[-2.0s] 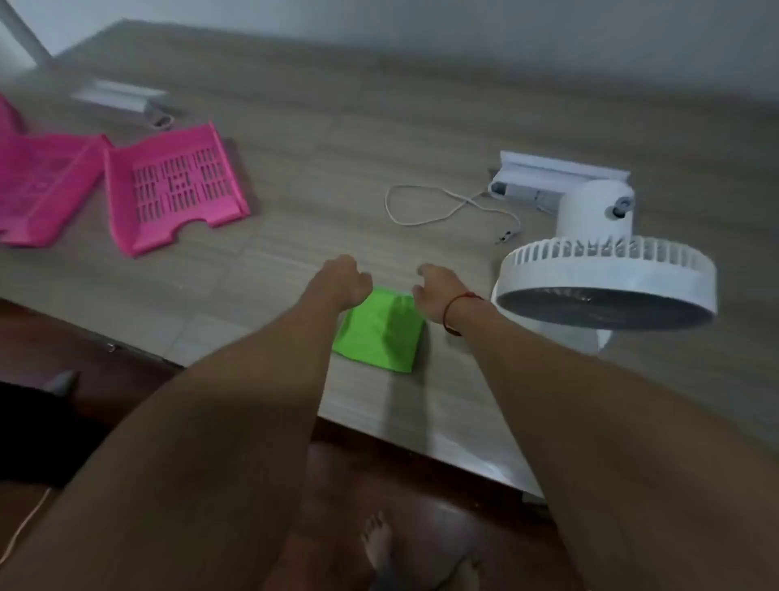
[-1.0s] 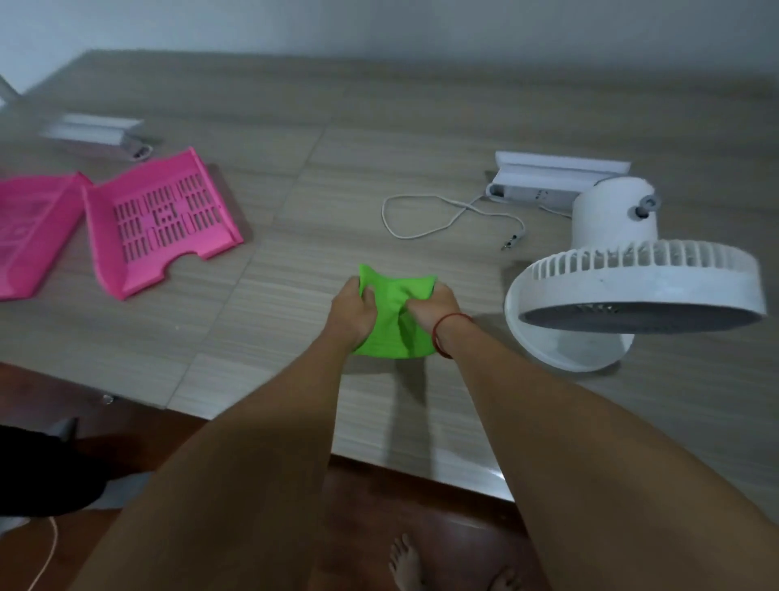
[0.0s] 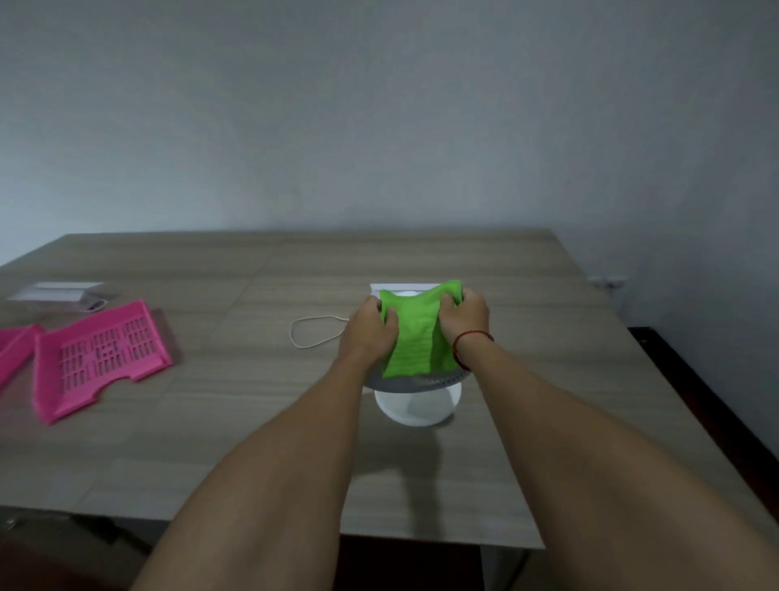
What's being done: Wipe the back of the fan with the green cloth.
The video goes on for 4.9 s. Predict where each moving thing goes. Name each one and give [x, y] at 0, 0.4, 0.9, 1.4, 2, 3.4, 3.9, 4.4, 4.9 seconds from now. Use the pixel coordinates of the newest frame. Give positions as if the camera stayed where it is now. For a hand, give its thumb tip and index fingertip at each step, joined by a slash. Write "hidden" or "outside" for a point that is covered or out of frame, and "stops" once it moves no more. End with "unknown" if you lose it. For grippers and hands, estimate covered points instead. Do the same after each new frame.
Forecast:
green cloth: [419, 330] [441, 333] [427, 333] [434, 337] [422, 333] [451, 357] [420, 318] [450, 337] [413, 319]
white desk fan: [416, 380] [416, 380] [406, 343] [410, 347] [403, 348] [413, 347] [400, 339] [413, 335] [394, 334]
left hand: [392, 307]/[386, 311] [417, 311]/[405, 314] [395, 319]/[392, 318] [395, 321]/[396, 323] [390, 318]/[392, 318] [382, 321]/[387, 315] [385, 307]/[389, 320] [390, 309]/[392, 303] [380, 309]/[387, 321]
right hand: [447, 295]/[448, 300] [472, 303]/[469, 305] [413, 322]/[435, 303] [448, 317]/[441, 326] [434, 318]/[431, 319] [458, 334]/[446, 340] [428, 297]/[419, 306] [463, 320]/[451, 324] [412, 306]/[417, 296]

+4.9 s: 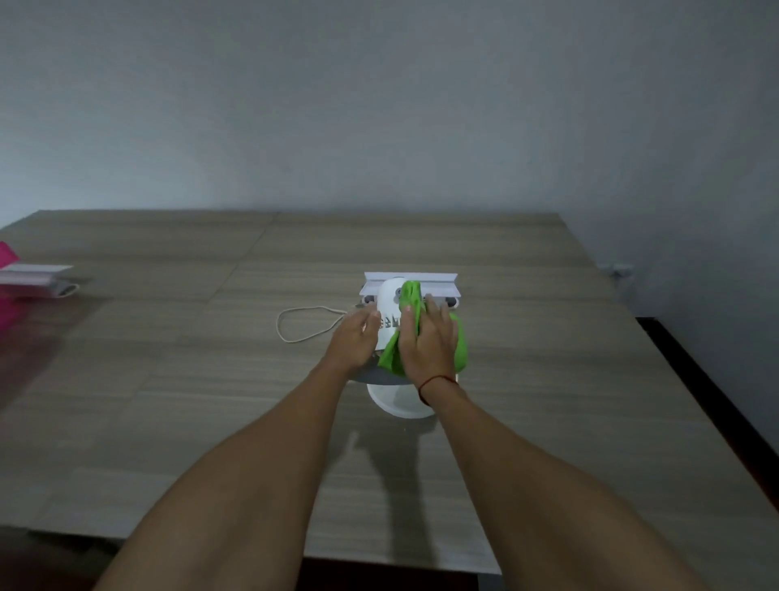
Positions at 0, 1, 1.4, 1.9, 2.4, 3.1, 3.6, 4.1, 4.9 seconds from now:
green cloth: [410, 327] [428, 338] [389, 325] [388, 328] [379, 330] [378, 326] [372, 332] [377, 321] [370, 323]
white desk fan: [388, 339] [404, 350] [404, 350] [412, 344] [413, 334] [412, 333] [403, 327] [406, 322] [404, 316]
left hand: [372, 310]/[380, 323] [413, 311]/[394, 312] [365, 303]/[335, 292] [406, 317]/[386, 295] [389, 316]/[369, 298] [389, 314]/[379, 296] [356, 309]/[357, 313] [374, 303]/[365, 291] [364, 303]/[353, 297]
right hand: [409, 309]/[415, 296] [446, 330]/[452, 330] [427, 295]/[429, 300] [425, 319]/[423, 325] [430, 313]/[433, 315] [432, 311]/[426, 320] [435, 305]/[433, 324] [433, 305]/[435, 322] [439, 299]/[437, 317]

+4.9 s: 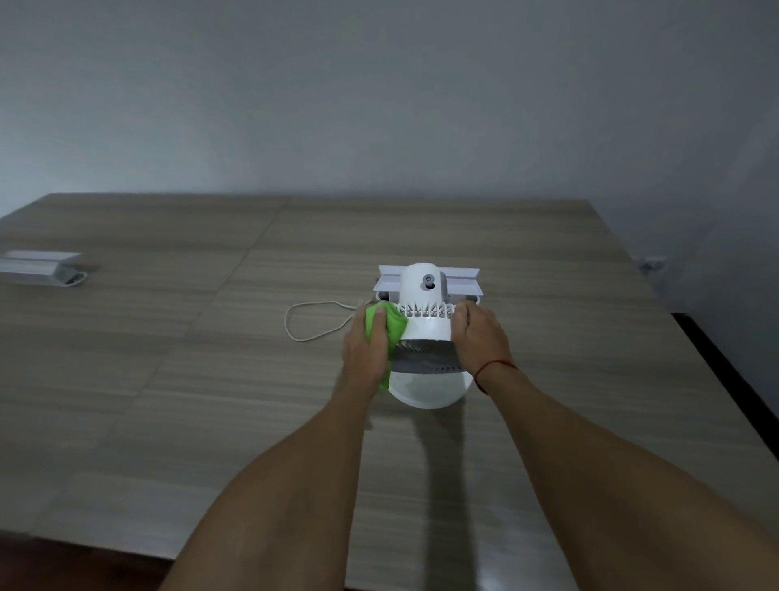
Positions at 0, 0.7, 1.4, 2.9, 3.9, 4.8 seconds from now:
green cloth: [386, 330] [394, 328] [407, 309] [449, 316] [462, 299] [486, 337]
white desk fan: [425, 329] [426, 349] [426, 349] [415, 330] [427, 328] [432, 335]
left hand: [379, 309]/[367, 300] [379, 316]/[371, 331] [374, 276]/[366, 276] [391, 294]/[394, 325] [387, 299]/[391, 321] [389, 302]/[394, 325]
right hand: [464, 306]/[462, 327] [423, 280]/[423, 304] [445, 294]/[432, 272] [424, 303]/[435, 308] [481, 292]/[464, 304] [490, 327]/[469, 332]

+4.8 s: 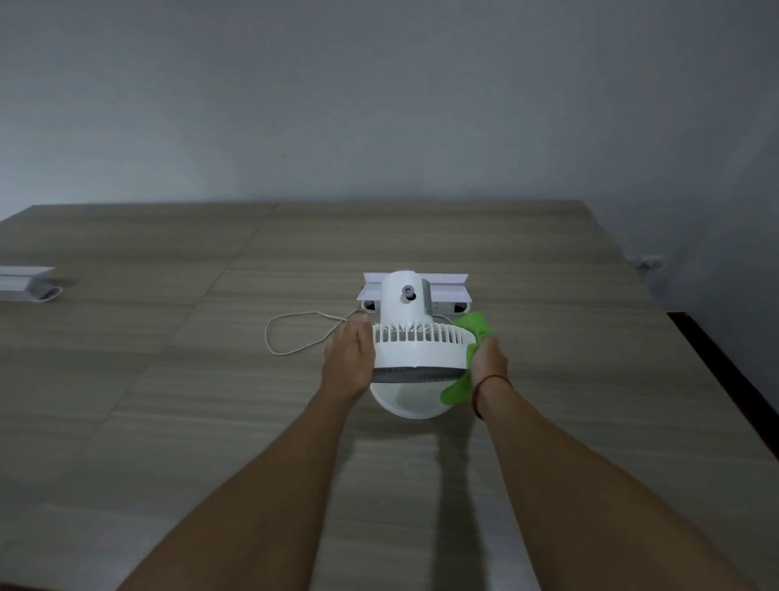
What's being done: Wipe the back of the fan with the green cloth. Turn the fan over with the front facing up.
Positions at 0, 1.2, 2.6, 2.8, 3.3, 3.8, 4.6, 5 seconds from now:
green cloth: [470, 351] [431, 337] [399, 418] [394, 461] [395, 484] [396, 523] stops
white desk fan: [413, 350] [407, 335] [407, 335] [407, 335] [407, 335] [407, 335] [406, 338] [403, 377]
left hand: [361, 317]/[369, 341] [422, 303]/[392, 315] [370, 391]/[371, 392] [361, 428]/[360, 418] [377, 466]/[358, 435] [387, 501]/[393, 470] [377, 374]/[371, 365] [366, 406]/[359, 394]
right hand: [474, 341]/[452, 346] [452, 324]/[468, 332] [402, 408]/[411, 392] [409, 437]/[407, 431] [422, 464]/[435, 434] [403, 507]/[399, 483] [458, 378]/[468, 363] [453, 413]/[461, 388]

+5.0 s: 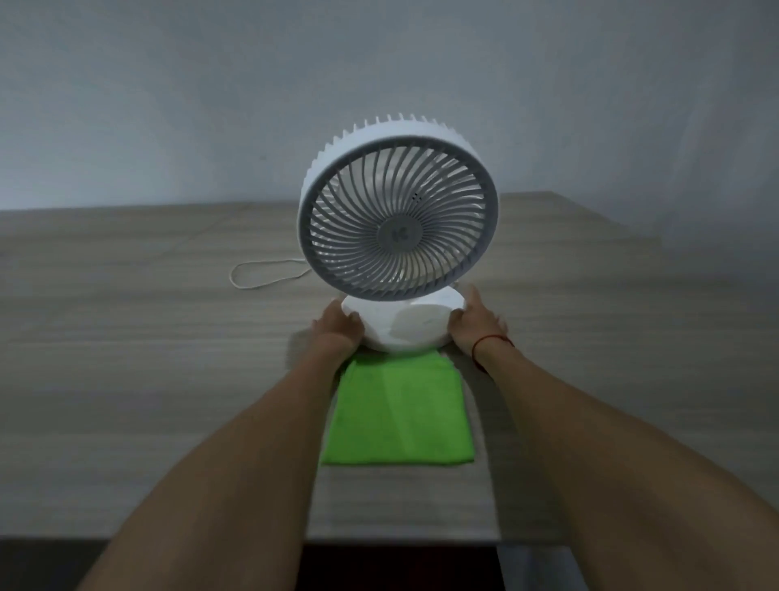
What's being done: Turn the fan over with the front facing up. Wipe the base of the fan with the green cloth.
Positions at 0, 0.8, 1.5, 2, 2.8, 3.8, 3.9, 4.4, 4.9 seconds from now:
green cloth: [399, 409] [405, 416] [392, 378] [380, 379] [418, 366] [433, 371] [448, 364] [434, 360] [404, 368]
white desk fan: [399, 232] [393, 253] stops
left hand: [352, 312]/[343, 310] [375, 371]/[340, 391] [352, 341]/[344, 340] [345, 335]/[333, 346] [348, 343]/[337, 365] [336, 350]/[330, 369] [338, 347]/[330, 362] [347, 351]/[320, 341] [346, 353]/[323, 341]
right hand: [459, 309]/[463, 288] [411, 378]/[453, 361] [431, 354]/[427, 329] [379, 352]/[392, 347] [405, 343]/[408, 333] [407, 350]/[411, 336] [432, 332]/[438, 331] [413, 339]/[419, 335] [378, 353]/[381, 339]

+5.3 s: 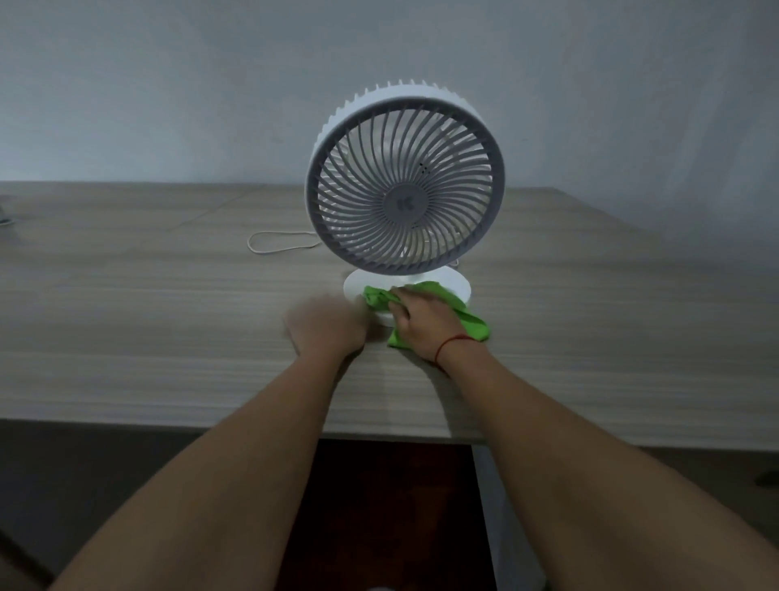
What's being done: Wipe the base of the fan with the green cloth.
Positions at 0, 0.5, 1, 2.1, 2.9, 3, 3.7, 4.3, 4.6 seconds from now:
green cloth: [421, 313] [433, 299] [444, 302] [397, 320] [368, 310] [365, 304] [362, 301] [360, 316] [353, 304]
left hand: [359, 299]/[339, 298] [362, 299]/[339, 294] [362, 298]/[340, 296] [379, 306]/[366, 314] [399, 298]/[385, 288] [388, 289]/[373, 292] [385, 288]/[370, 284] [391, 307]/[388, 293] [384, 292]/[370, 282]
right hand: [392, 305]/[392, 295] [409, 284]/[415, 283] [427, 285]/[435, 287] [422, 295]/[435, 305] [424, 300]/[427, 305] [425, 301]/[429, 307] [423, 301]/[426, 301] [424, 300]/[426, 302] [425, 296]/[428, 295]

